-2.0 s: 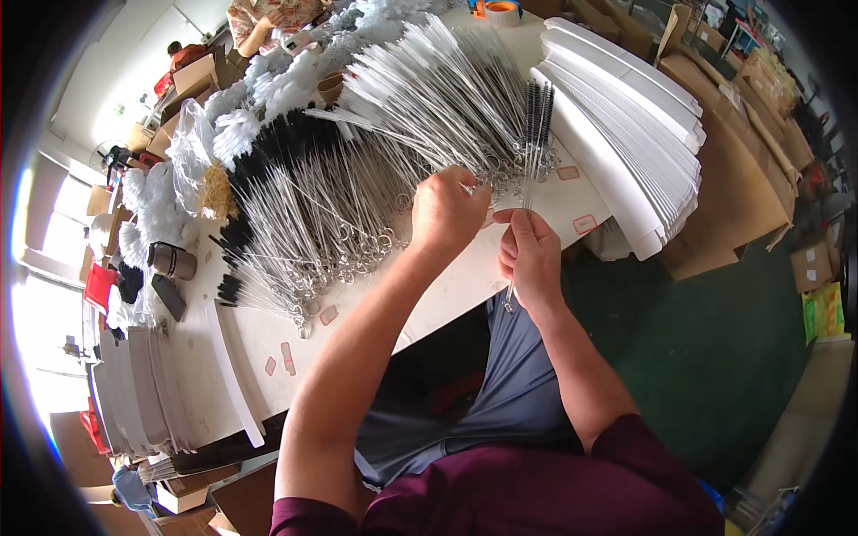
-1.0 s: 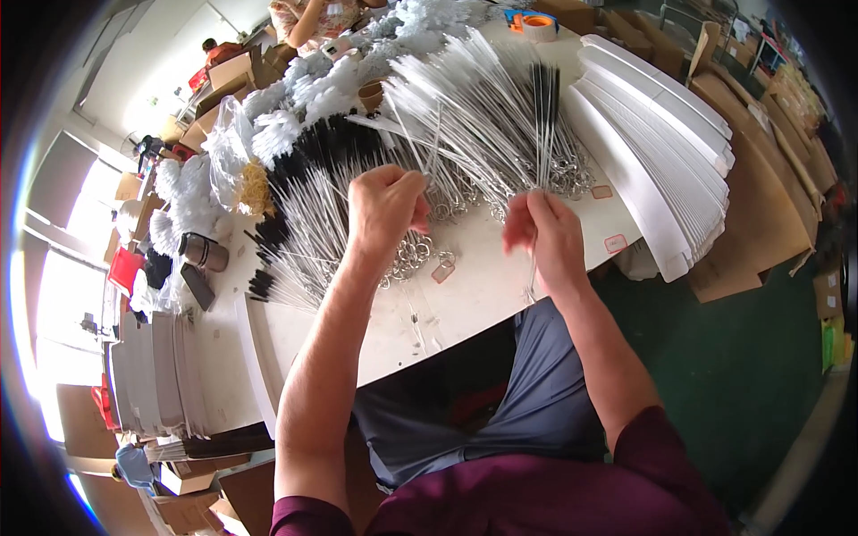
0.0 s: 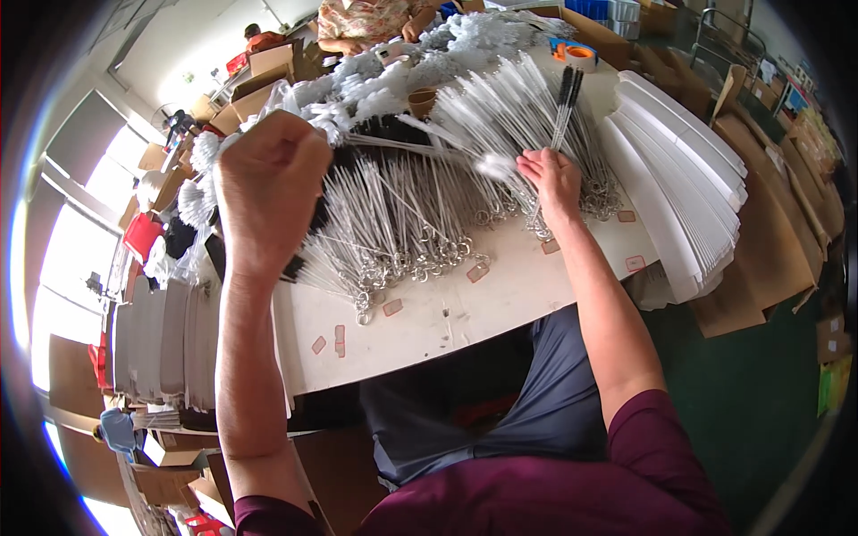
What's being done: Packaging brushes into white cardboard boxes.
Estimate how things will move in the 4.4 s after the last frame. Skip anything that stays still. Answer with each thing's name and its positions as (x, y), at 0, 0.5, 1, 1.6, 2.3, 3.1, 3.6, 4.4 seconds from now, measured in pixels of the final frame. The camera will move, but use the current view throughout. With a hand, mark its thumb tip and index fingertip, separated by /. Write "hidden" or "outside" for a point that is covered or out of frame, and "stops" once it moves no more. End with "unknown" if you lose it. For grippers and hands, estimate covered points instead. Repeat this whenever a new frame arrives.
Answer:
bunch of black-bristled wire brushes: (558, 138) (456, 136) (347, 248) (415, 306) (422, 324) (405, 363) (391, 401) (394, 395)
ring of white-bristled wire brushes: (416, 150) (348, 303) (341, 315) (398, 319) (412, 331) (404, 368) (391, 405) (409, 402)
long narrow white cardboard box: (283, 342) (283, 342) (283, 342) (283, 342) (283, 342) (260, 349) (256, 347) (289, 359)
left hand: (315, 141)/(323, 153) (273, 228)/(291, 231) (280, 229)/(299, 233) (319, 238)/(328, 243) (366, 327)/(359, 307) (255, 339)/(281, 336) (264, 334)/(273, 320) (322, 354)/(345, 341)
right hand: (546, 146)/(528, 153) (464, 148)/(438, 174) (379, 286)/(362, 317) (432, 335)/(416, 357) (443, 345)/(429, 355) (427, 376)/(425, 391) (420, 413)/(423, 426) (368, 392)/(378, 393)

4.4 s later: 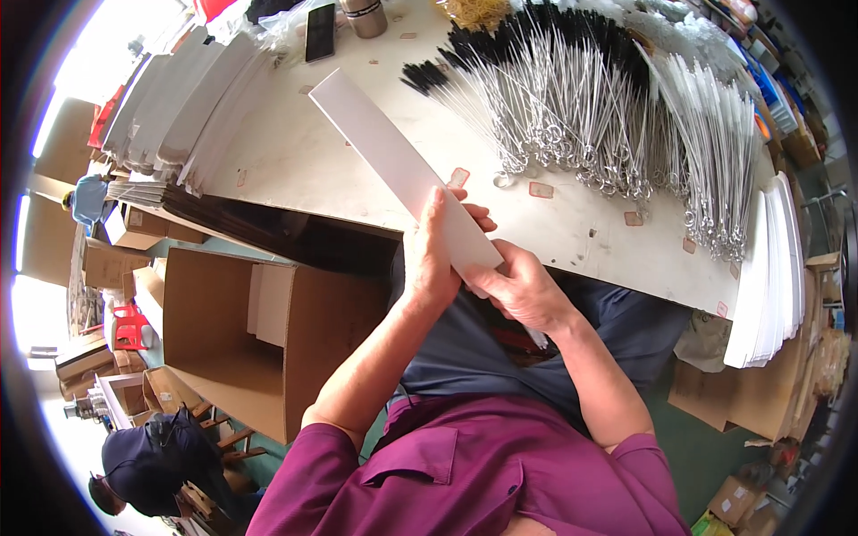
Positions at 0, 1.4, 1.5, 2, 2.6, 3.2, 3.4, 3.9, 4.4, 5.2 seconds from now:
bunch of black-bristled wire brushes: (489, 284) (521, 272) (522, 274) (532, 285) (528, 291) (521, 294) (522, 294) (531, 301) stops
ring of white-bristled wire brushes: (503, 301) (528, 265) (528, 266) (536, 274) (530, 279) (526, 282) (525, 283) (536, 287) (541, 289) (534, 295)
long narrow white cardboard box: (405, 172) (443, 299) (444, 300) (448, 303) (453, 306) (449, 310) (447, 312) (454, 311) stops
left hand: (438, 190)/(460, 191) (476, 300)/(464, 276) (477, 302)/(465, 278) (477, 313)/(477, 278) (483, 316)/(479, 288) (485, 321)/(482, 288) stops
right hand: (466, 265)/(465, 271) (547, 256)/(536, 259) (544, 258)/(535, 262) (554, 255)/(549, 265) (540, 273)/(542, 282) (528, 284)/(533, 283) (539, 281)/(547, 282) (554, 276)/(549, 275) (560, 278)/(552, 272) (544, 287)/(539, 283)

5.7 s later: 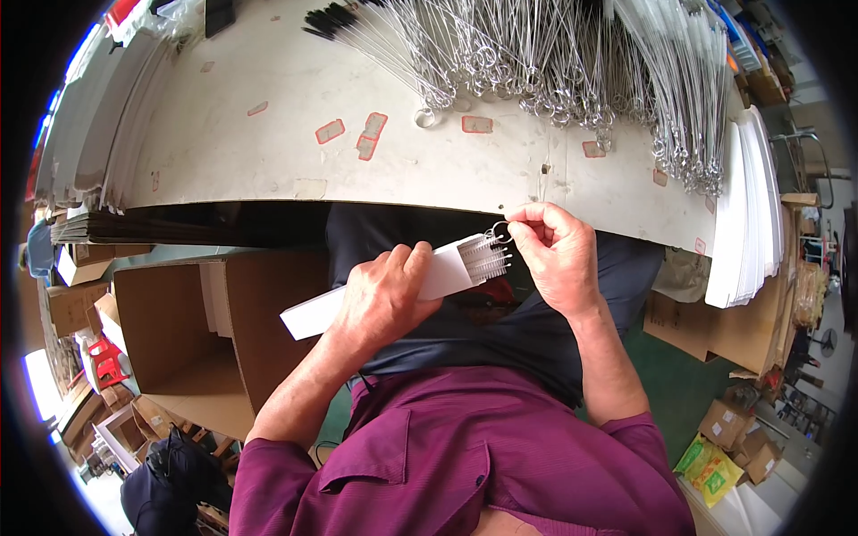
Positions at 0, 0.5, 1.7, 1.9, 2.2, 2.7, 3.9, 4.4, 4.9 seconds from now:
long narrow white cardboard box: (378, 289) (377, 293) (395, 290) (398, 290) (399, 298) (396, 310) (397, 320) (383, 322) (306, 264)
left hand: (429, 287)/(426, 249) (430, 289)/(426, 249) (449, 292)/(436, 238) (451, 300)/(441, 233) (462, 295)/(454, 233) (459, 294)/(453, 254) (456, 296)/(438, 256) (444, 290)/(432, 254) (309, 273)/(301, 263)
right hand: (512, 227)/(510, 222) (493, 246)/(494, 235) (482, 264)/(488, 231) (494, 262)/(491, 234) (479, 264)/(480, 243) (475, 266)/(464, 263) (452, 287)/(455, 260) (442, 293)/(442, 257) (477, 223)/(480, 200)

